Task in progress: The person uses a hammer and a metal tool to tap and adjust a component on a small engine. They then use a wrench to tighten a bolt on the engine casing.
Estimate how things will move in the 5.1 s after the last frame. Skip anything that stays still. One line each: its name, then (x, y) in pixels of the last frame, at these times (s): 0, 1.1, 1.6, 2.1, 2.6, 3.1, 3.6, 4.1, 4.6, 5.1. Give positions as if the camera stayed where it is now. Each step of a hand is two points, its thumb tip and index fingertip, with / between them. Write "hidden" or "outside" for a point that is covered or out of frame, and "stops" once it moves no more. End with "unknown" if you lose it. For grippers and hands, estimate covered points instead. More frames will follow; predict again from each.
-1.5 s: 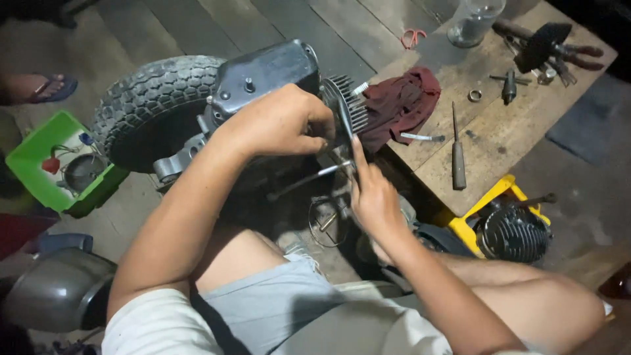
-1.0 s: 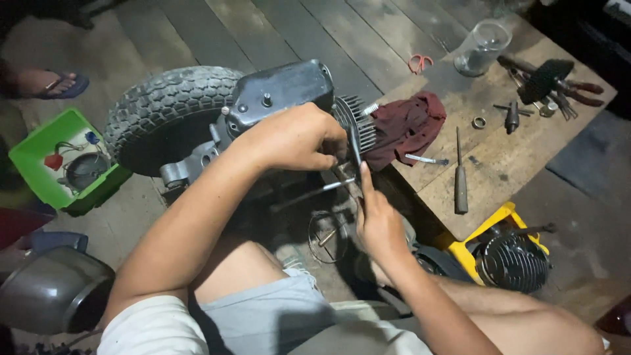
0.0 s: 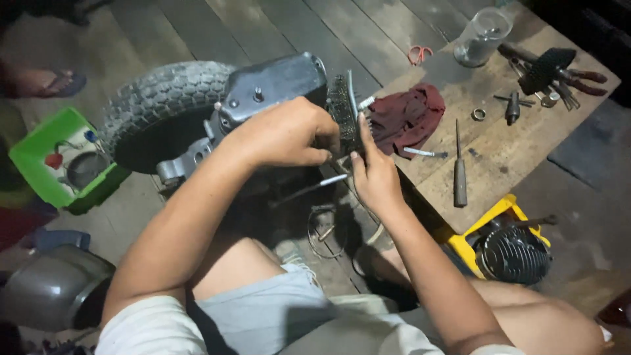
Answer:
wire brush with gray handle: (356, 118) (356, 142) (355, 147) (355, 150) (353, 146) (353, 137) (351, 142) (354, 154) (352, 143) (354, 135)
right hand: (357, 155)/(363, 115) (357, 174)/(360, 140) (356, 188)/(362, 156) (355, 196)/(362, 162) (352, 185)/(356, 152) (351, 172)/(356, 139) (350, 181)/(355, 150) (354, 196)/(361, 167) (352, 177)/(357, 147) (352, 167)/(359, 133)

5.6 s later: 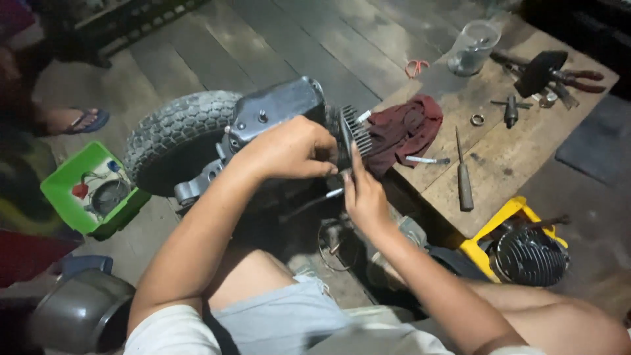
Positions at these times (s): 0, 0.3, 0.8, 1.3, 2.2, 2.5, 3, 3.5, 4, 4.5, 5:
wire brush with gray handle: (351, 146) (348, 157) (351, 146) (349, 153) (350, 174) (350, 154) (351, 176) (350, 168) (347, 161) (348, 157) (347, 177)
right hand: (346, 177)/(351, 145) (349, 183)/(352, 156) (349, 174)/(354, 141) (348, 184)/(353, 153) (350, 202)/(352, 170) (349, 185)/(354, 154) (353, 208)/(354, 177) (353, 201)/(356, 171) (350, 189)/(352, 161) (349, 185)/(352, 152) (352, 205)/(352, 179)

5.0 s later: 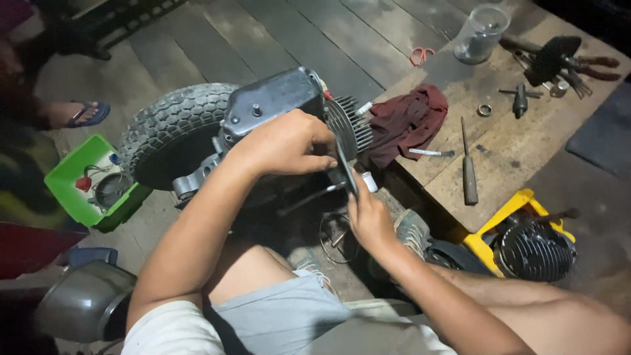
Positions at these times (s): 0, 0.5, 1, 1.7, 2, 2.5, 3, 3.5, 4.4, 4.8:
wire brush with gray handle: (347, 172) (346, 174) (345, 160) (347, 163) (356, 177) (354, 153) stops
right hand: (351, 200)/(352, 173) (351, 205)/(351, 175) (348, 183)/(349, 156) (352, 192)/(354, 169) (356, 201)/(360, 179) (362, 187)/(361, 163) (363, 188)/(361, 165) (357, 173)/(359, 154) (362, 184)/(362, 154) (361, 179)/(359, 152)

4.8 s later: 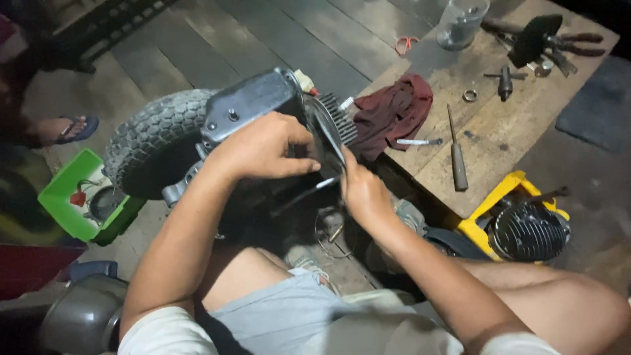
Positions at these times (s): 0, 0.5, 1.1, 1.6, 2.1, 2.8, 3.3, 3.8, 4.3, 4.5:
wire brush with gray handle: (337, 147) (339, 150) (350, 164) (346, 154) (343, 154) (347, 144) (336, 130) (332, 129) (336, 135) (341, 143)
right hand: (347, 175)/(343, 147) (347, 176)/(344, 152) (346, 190)/(351, 167) (359, 192)/(360, 172) (350, 190)/(357, 185) (350, 180)/(356, 173) (347, 173)/(340, 133) (343, 174)/(337, 135) (342, 176)/(338, 141) (346, 182)/(344, 147)

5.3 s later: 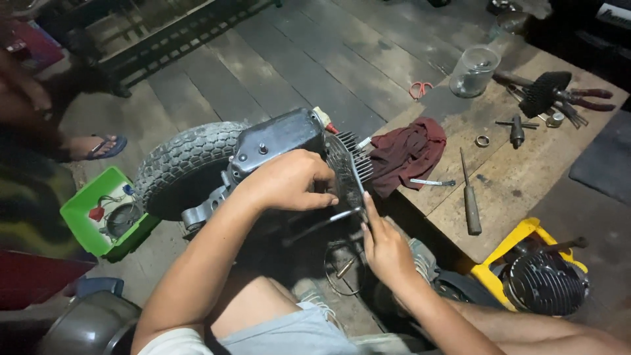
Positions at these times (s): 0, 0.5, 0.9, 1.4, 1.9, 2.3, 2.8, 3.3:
wire brush with gray handle: (359, 187) (358, 179) (359, 182) (357, 171) (359, 180) stops
right hand: (366, 229)/(365, 198) (366, 220)/(364, 188) (364, 224)/(363, 192) (361, 208)/(361, 174) (366, 220)/(363, 186) (366, 222)/(364, 187) (367, 228)/(365, 195) (364, 223)/(369, 190)

